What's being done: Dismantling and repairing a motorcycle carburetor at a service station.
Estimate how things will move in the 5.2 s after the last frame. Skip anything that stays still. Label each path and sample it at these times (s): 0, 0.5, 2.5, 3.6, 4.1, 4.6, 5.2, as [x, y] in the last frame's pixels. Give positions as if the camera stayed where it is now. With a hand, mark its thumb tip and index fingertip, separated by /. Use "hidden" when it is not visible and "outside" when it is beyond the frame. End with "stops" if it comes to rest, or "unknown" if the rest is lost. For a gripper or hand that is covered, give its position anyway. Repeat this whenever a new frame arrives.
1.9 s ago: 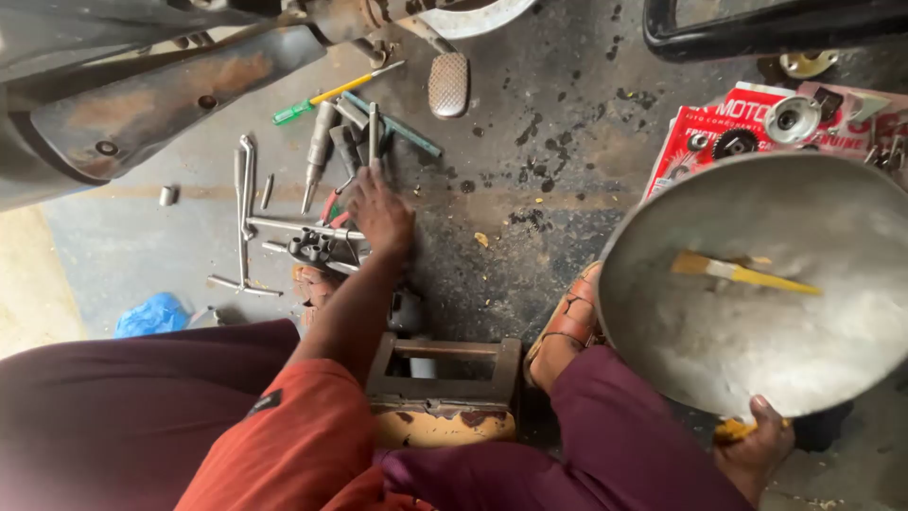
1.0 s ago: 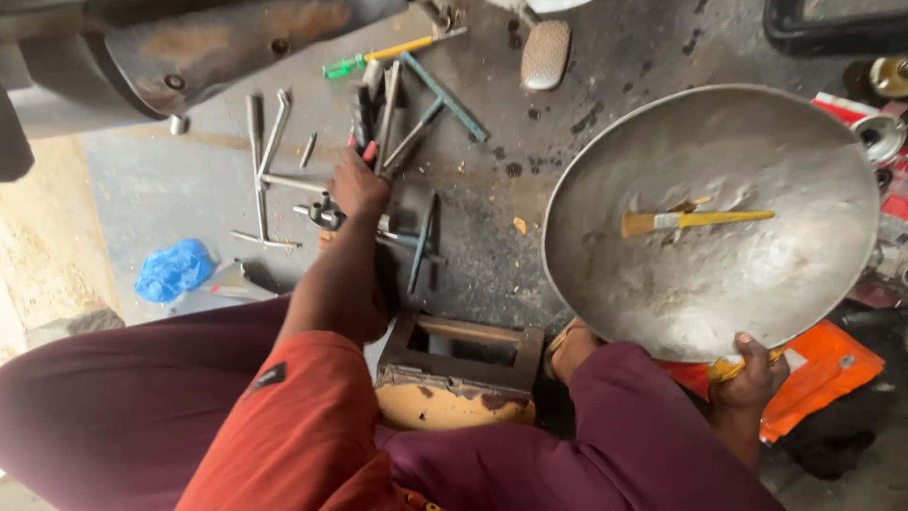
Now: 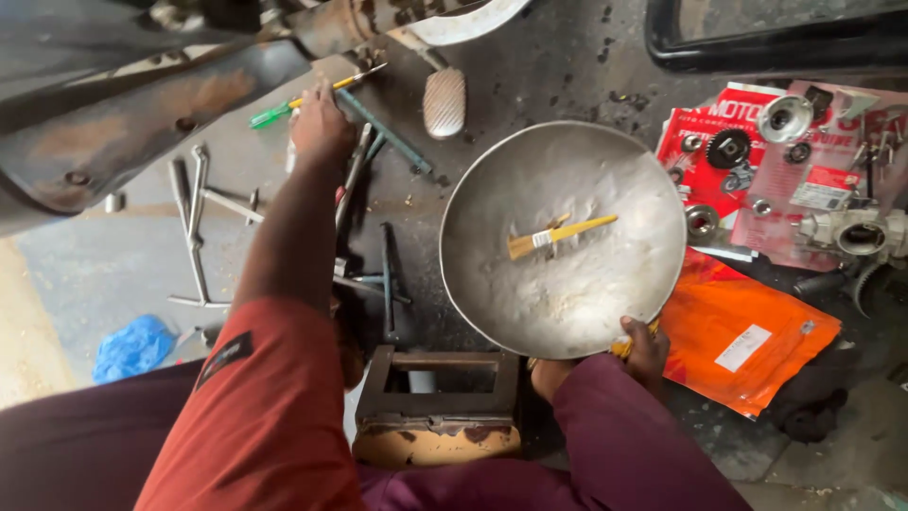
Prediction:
round metal bowl: [562, 238] [777, 267] [706, 258] [592, 178] [560, 205] stops
yellow-handled paintbrush: [559, 234] [783, 267] [733, 221] [578, 172] [548, 200] stops
yellow rag: [629, 342] [769, 429] [728, 386] [672, 297] [689, 312] [654, 329] [681, 389]
yellow screwdriver with green handle: [315, 97] [272, 131] [341, 130] stops
red-handled pliers: [340, 196] [374, 189] [374, 189] [374, 189] [310, 143] [333, 197] [333, 197]
L-shaped steel wrench: [352, 177] [352, 177] [352, 177] [394, 179] [336, 151] [391, 207] [391, 207]
teal T-handle wrench: [387, 280] [387, 280] [407, 287] [429, 288] stops
multi-socket cluster wrench: [291, 264] [314, 258] [314, 258] [353, 234] [347, 249] [341, 264] [341, 264]
left hand: [341, 106]/[326, 80] [295, 107]/[293, 104] [413, 302]/[399, 286] [372, 206]/[338, 195] [326, 190]/[302, 175] [546, 322]/[554, 283] [631, 404]/[653, 390]
right hand: [632, 320]/[628, 309] [791, 407]/[796, 405] [726, 358]/[744, 357] [689, 276]/[665, 273] [704, 305]/[685, 293] [699, 310]/[664, 309] [709, 361]/[683, 320]

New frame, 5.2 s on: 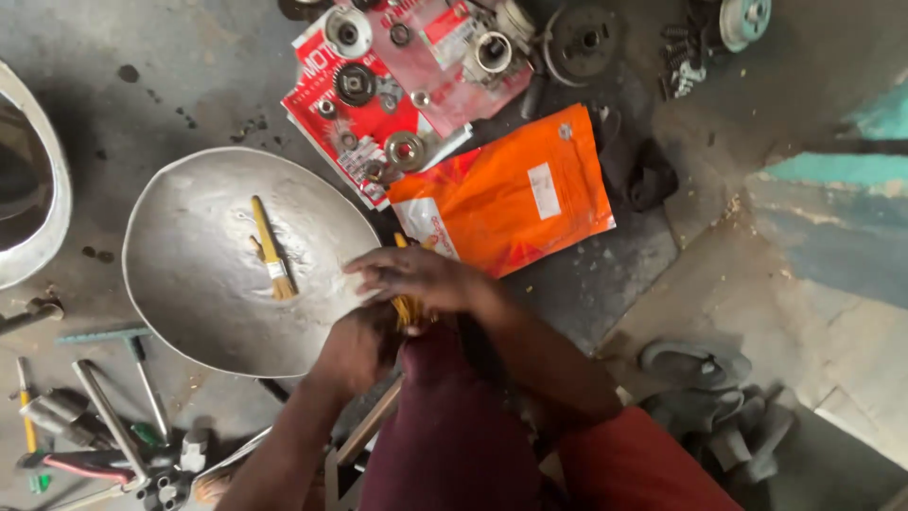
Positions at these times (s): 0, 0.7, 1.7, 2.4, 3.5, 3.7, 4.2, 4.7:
yellow rag: [407, 301] [298, 356] [333, 346] [442, 339] hidden hidden hidden hidden
orange plastic packet: [504, 196] [509, 201] [671, 253] [529, 249] [562, 259] [602, 253] stops
left hand: [401, 344]/[405, 318] [294, 388]/[275, 355] [324, 360]/[316, 329] [458, 357]/[455, 264] [531, 299]/[500, 283] [536, 287]/[511, 279] [558, 291]/[526, 279] [561, 292]/[532, 287]
right hand: [371, 282]/[355, 262] [483, 234]/[503, 195] [570, 226]/[581, 209] [567, 213]/[571, 202] [614, 292]/[639, 251] [638, 267]/[676, 235] [649, 265]/[685, 227] [617, 361]/[636, 339]

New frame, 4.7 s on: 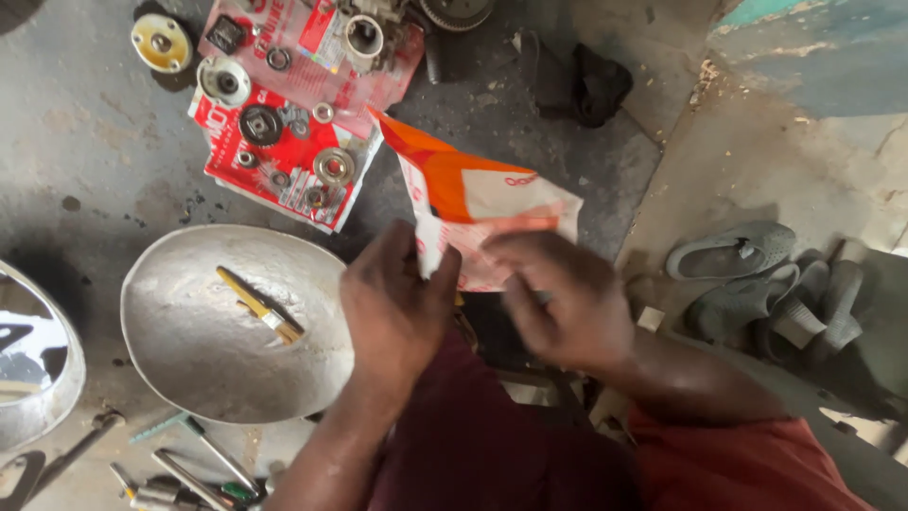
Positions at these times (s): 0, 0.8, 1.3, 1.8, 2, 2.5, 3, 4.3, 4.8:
yellow rag: hidden [399, 359] [299, 210] [312, 371] [311, 399] [347, 400] [402, 252] hidden [398, 386]
orange plastic packet: [480, 202] [466, 169] [436, 144] stops
metal carburetor: [366, 34] [366, 34] [366, 34] [366, 34] [366, 34] [366, 34] [366, 34] [366, 34] [354, 11]
left hand: [454, 257]/[419, 264] [373, 323]/[367, 315] [203, 453]/[260, 349] outside outside outside outside unknown
right hand: [541, 303]/[548, 274] [429, 204]/[433, 156] [272, 297]/[259, 269] outside outside outside [361, 339]/[348, 350] [727, 91]/[737, 68] [349, 30]/outside

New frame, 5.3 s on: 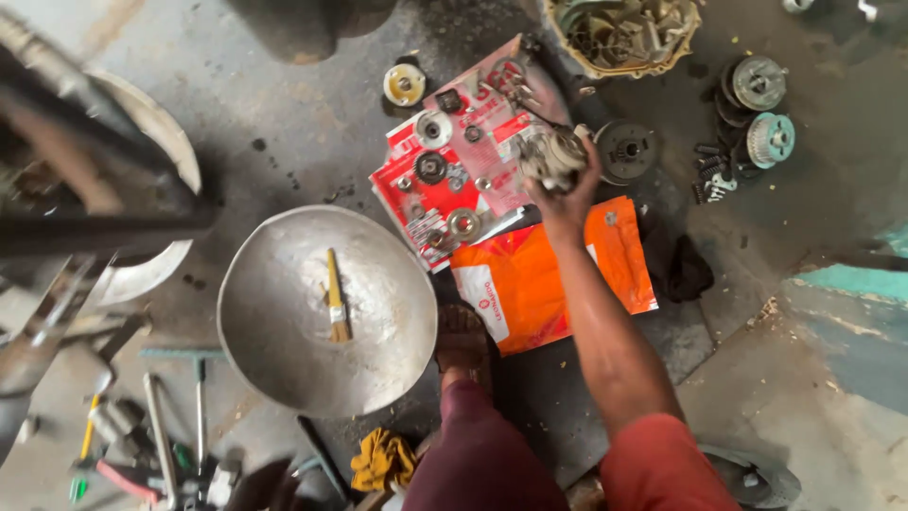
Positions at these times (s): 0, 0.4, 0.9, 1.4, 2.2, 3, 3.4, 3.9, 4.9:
yellow-handled paintbrush: [335, 294] [335, 294] [335, 294] [335, 294] [267, 389] [175, 404] stops
yellow rag: [382, 460] [382, 460] [382, 460] [382, 460] [382, 460] [382, 460] [329, 478] outside outside
metal carburetor: [552, 159] [421, 317] [368, 331] [352, 357] [315, 417] [317, 334] [296, 366] [294, 364] [233, 351]
right hand: [526, 179]/[586, 138] [423, 310]/[405, 271] [320, 321]/[363, 317] [308, 344]/[352, 335] [301, 350]/[286, 352] [366, 431]/[345, 418] [336, 481]/[325, 467] [320, 484]/[300, 470] outside

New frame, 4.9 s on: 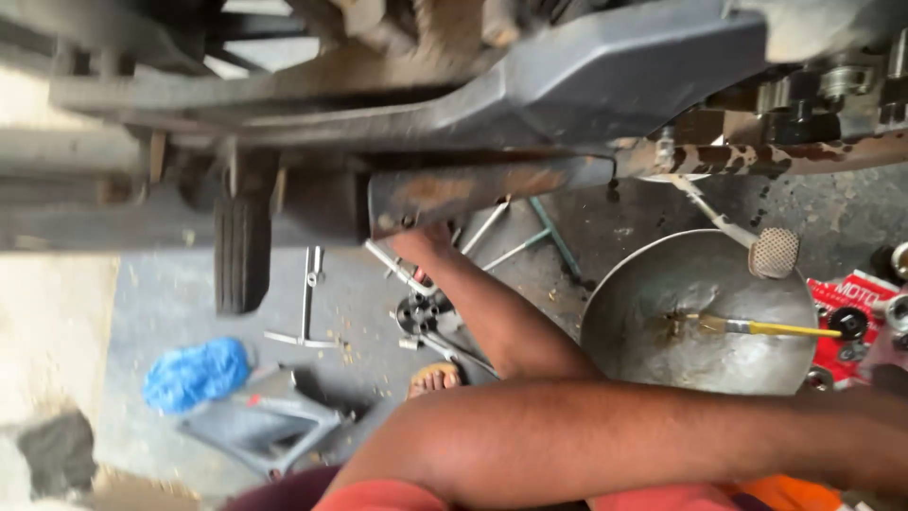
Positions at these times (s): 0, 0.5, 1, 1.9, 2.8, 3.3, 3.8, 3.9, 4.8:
metal carburetor: [892, 375] outside [899, 351] [819, 341] [871, 424] [899, 425] outside outside outside
yellow screwdriver with green handle: hidden hidden [484, 353] outside outside outside outside outside outside
left hand: outside/[831, 359] outside/[821, 330] outside/[875, 329] [842, 321]/[755, 314] [856, 358]/[896, 391] [864, 386]/[881, 401] outside/[906, 368] outside outside
right hand: [391, 236]/[394, 221] [422, 216]/[409, 196] [525, 379]/[513, 332] outside outside outside outside outside outside

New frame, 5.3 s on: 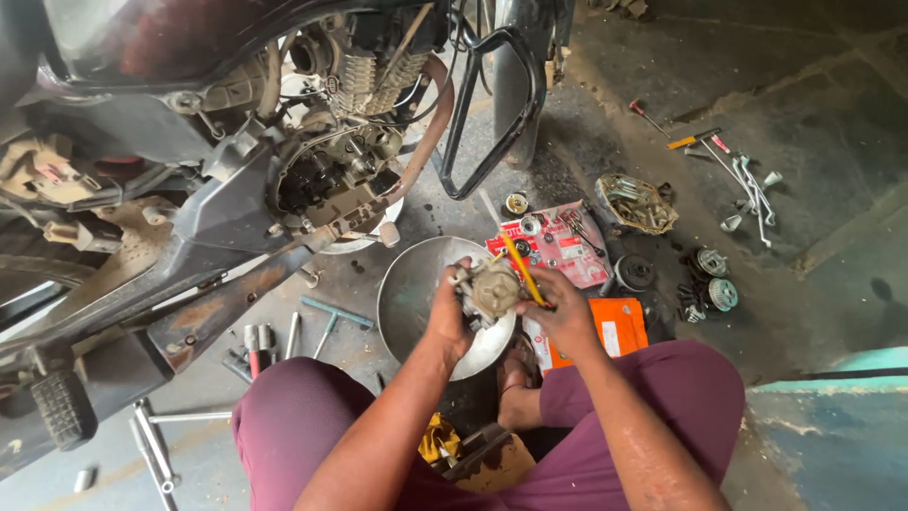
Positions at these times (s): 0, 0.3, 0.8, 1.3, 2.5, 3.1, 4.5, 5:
metal carburetor: [488, 290] [464, 272] [496, 262] [494, 332] [465, 362] [471, 387] [466, 391] [458, 388]
yellow screwdriver with green handle: [516, 260] [568, 305] [544, 232] [472, 326] [697, 352] [649, 392] [608, 398] [596, 385]
left hand: [462, 264]/[482, 265] [435, 250]/[458, 250] [460, 261]/[454, 235] [486, 279]/[508, 298] [447, 327]/[483, 326] [448, 345]/[472, 345] [439, 355]/[462, 351] [430, 353]/[452, 355]
right hand: [522, 310]/[532, 274] [551, 324]/[551, 315] [506, 298]/[532, 257] [521, 354]/[504, 303] [849, 373]/[866, 354] [795, 421]/[768, 398] [781, 448]/[768, 456] [742, 396]/[749, 425]

